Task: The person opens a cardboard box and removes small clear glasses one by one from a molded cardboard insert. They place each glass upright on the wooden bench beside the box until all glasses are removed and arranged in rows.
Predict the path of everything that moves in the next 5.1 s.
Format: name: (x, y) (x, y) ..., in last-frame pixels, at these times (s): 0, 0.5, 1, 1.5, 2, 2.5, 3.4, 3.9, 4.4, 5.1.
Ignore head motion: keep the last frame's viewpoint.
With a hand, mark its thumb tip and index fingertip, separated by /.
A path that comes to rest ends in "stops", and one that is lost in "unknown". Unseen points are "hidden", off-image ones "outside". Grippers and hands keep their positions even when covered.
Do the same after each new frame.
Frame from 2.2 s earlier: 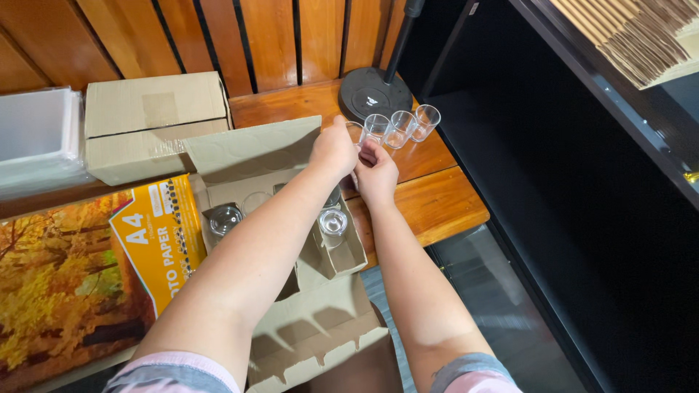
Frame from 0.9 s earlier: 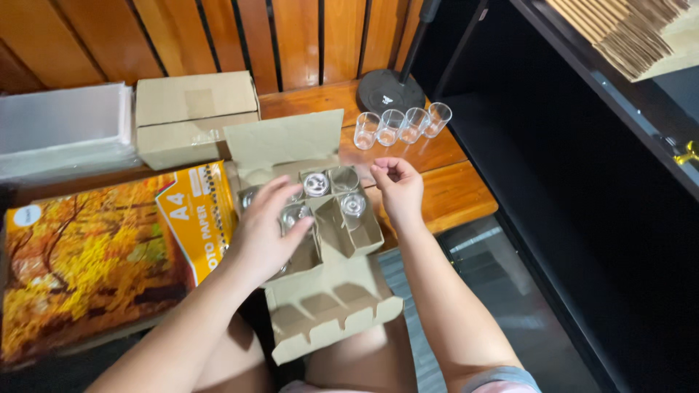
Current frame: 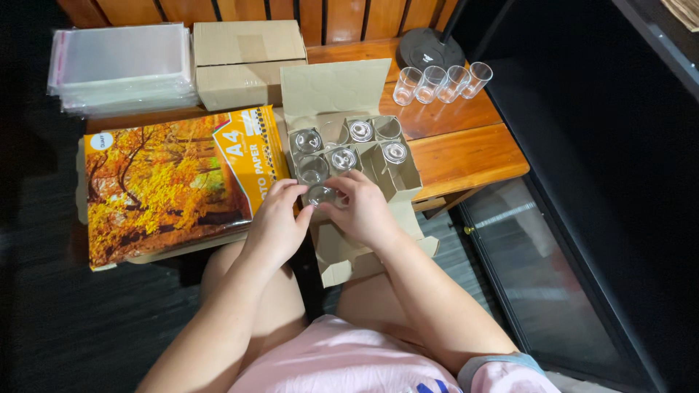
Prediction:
small clear glass: (320, 198) (322, 196) (323, 196) (323, 195) (329, 187) (366, 165) (460, 153) (484, 154) (488, 118) (492, 101)
left hand: (312, 214)/(306, 195) (309, 205)/(307, 192) (309, 205)/(308, 194) (308, 206)/(308, 193) (314, 200)/(318, 180) (365, 177)/(345, 153) (464, 180)/(451, 141) (484, 173)/(480, 145) (491, 134)/(484, 119) (497, 118)/(481, 99)
right hand: (323, 213)/(328, 190) (316, 215)/(332, 189) (314, 213)/(330, 190) (317, 214)/(329, 189) (318, 207)/(337, 182) (368, 185)/(388, 159) (441, 178)/(475, 157) (472, 172)/(494, 161) (475, 132)/(498, 118) (476, 109)/(503, 95)

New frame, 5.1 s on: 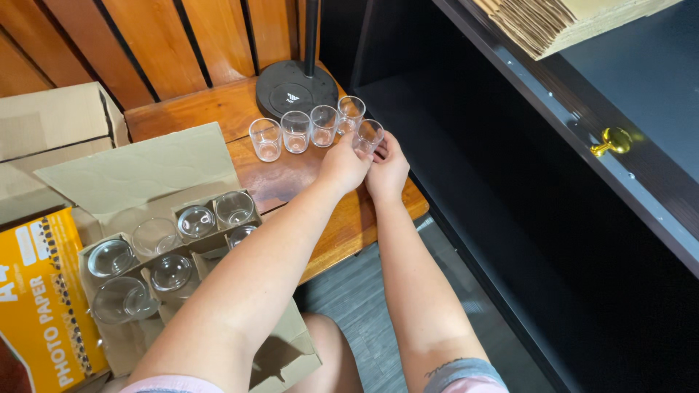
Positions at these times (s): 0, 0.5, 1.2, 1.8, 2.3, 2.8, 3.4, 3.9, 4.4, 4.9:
left hand: (376, 159)/(358, 137) (374, 160)/(354, 133) (218, 234)/(216, 213) (253, 273)/(240, 239) (250, 263)/(236, 236) (250, 262)/(235, 235) (248, 262)/(236, 236) (249, 262)/(236, 236) (247, 260)/(235, 234) (239, 252)/(241, 224)
right hand: (351, 153)/(379, 130) (348, 154)/(381, 129) (334, 228)/(341, 212) (263, 267)/(262, 231) (259, 262)/(261, 225) (260, 261)/(263, 226) (259, 264)/(262, 227) (260, 263)/(264, 227) (256, 260)/(262, 228) (240, 271)/(257, 233)

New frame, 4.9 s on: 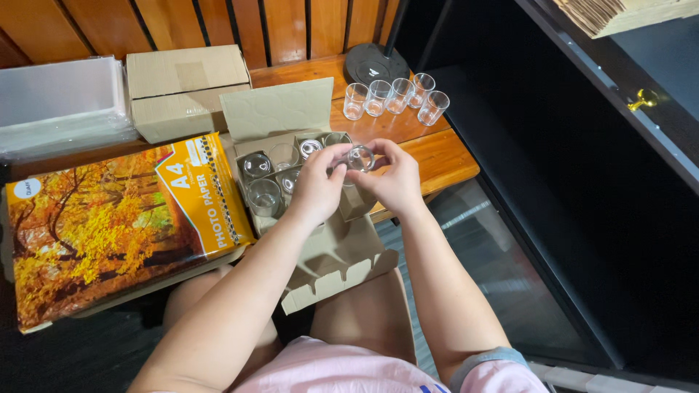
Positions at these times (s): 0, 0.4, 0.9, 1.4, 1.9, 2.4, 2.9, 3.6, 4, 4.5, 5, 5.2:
small clear glass: (359, 159) (379, 158) (385, 161) (410, 156) (414, 130) (416, 110) stops
left hand: (346, 173)/(350, 152) (374, 165)/(380, 180) (389, 186)/(371, 162) (403, 176)/(402, 153) (424, 141)/(409, 128) (432, 137)/(413, 116) (435, 137)/(409, 112) (421, 126)/(399, 104) (299, 155)/(290, 137) (291, 195)/(290, 178) stops
right hand: (352, 182)/(366, 156) (371, 177)/(398, 153) (374, 184)/(404, 157) (393, 173)/(426, 154) (405, 142)/(429, 122) (410, 126)/(425, 108) (404, 123)/(425, 110) (411, 124)/(430, 118) (388, 143)/(394, 134) (308, 201)/(311, 176) (298, 203)/(304, 173) (298, 205)/(304, 173)

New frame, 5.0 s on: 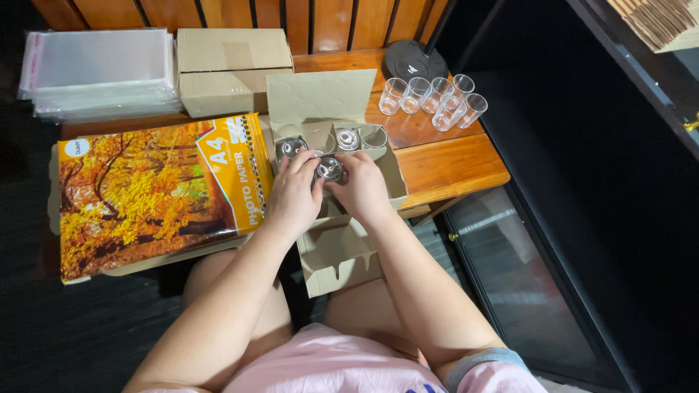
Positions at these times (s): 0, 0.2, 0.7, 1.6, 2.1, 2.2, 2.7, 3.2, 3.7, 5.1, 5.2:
small clear glass: (329, 169) (328, 169) (330, 169) (333, 163) (356, 149) (362, 148) (380, 146) (407, 147) (425, 128) (432, 111) (431, 111)
left hand: (323, 186)/(320, 166) (323, 184)/(320, 165) (322, 181)/(320, 164) (318, 173)/(320, 161) (344, 156)/(332, 151) (350, 152)/(351, 155) (386, 162)/(368, 146) (414, 171)/(401, 135) (435, 144)/(422, 124) (443, 121)/(433, 120) (445, 121)/(431, 119)
right hand: (328, 193)/(338, 163) (328, 194)/(338, 163) (326, 193)/(337, 165) (326, 186)/(339, 160) (349, 170)/(376, 148) (353, 168)/(383, 146) (371, 173)/(400, 148) (403, 170)/(425, 151) (419, 149)/(439, 132) (424, 126)/(445, 120) (423, 125)/(445, 119)

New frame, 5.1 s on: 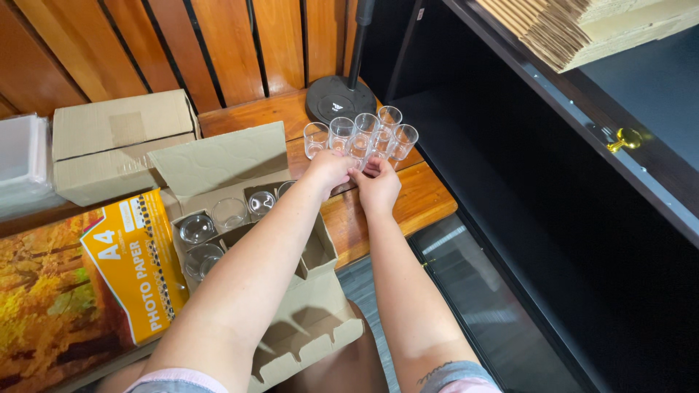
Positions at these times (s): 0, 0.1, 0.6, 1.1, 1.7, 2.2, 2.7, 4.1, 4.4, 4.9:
small clear glass: (203, 262) (203, 262) (203, 262) (203, 262) (203, 262) (205, 260) (206, 258) (208, 251) (228, 227) (306, 177)
left hand: (365, 164)/(357, 162) (366, 163)/(355, 161) (310, 185)/(309, 166) (186, 267)/(177, 246) (199, 288)/(184, 258) (204, 286)/(188, 258) (203, 287)/(190, 260) (201, 282)/(183, 248) (221, 261)/(205, 222) (303, 205)/(294, 168)
right hand: (347, 171)/(369, 160) (346, 170)/(370, 159) (361, 160)/(373, 162) (244, 248)/(253, 221) (217, 293)/(216, 247) (208, 289)/(217, 247) (210, 290)/(217, 247) (211, 278)/(222, 241) (231, 258)/(247, 215) (301, 202)/(322, 174)

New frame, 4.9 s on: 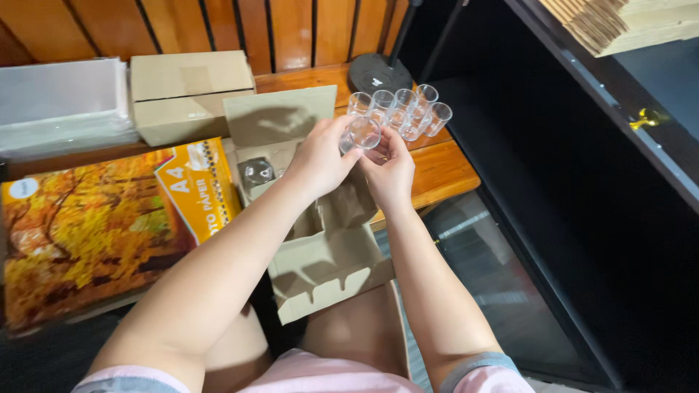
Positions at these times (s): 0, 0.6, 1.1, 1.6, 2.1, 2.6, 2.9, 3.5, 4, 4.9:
small clear glass: (362, 135) (377, 123) (375, 124) (373, 125) stops
left hand: (359, 158)/(353, 126) (383, 145)/(369, 128) (378, 144)/(363, 128) (379, 140)/(362, 126) (354, 140)/(344, 121) (251, 169)/(238, 157) (240, 188)/(231, 175) (277, 178)/(270, 154) (278, 178)/(273, 159) (282, 178)/(272, 165)
right hand: (354, 157)/(376, 133) (376, 141)/(391, 131) (368, 142)/(386, 130) (367, 143)/(386, 132) (371, 145)/(389, 137) (378, 152)/(387, 147) (339, 153)/(348, 142) (305, 162)/(292, 144) (307, 170)/(286, 153) (288, 183)/(285, 153)

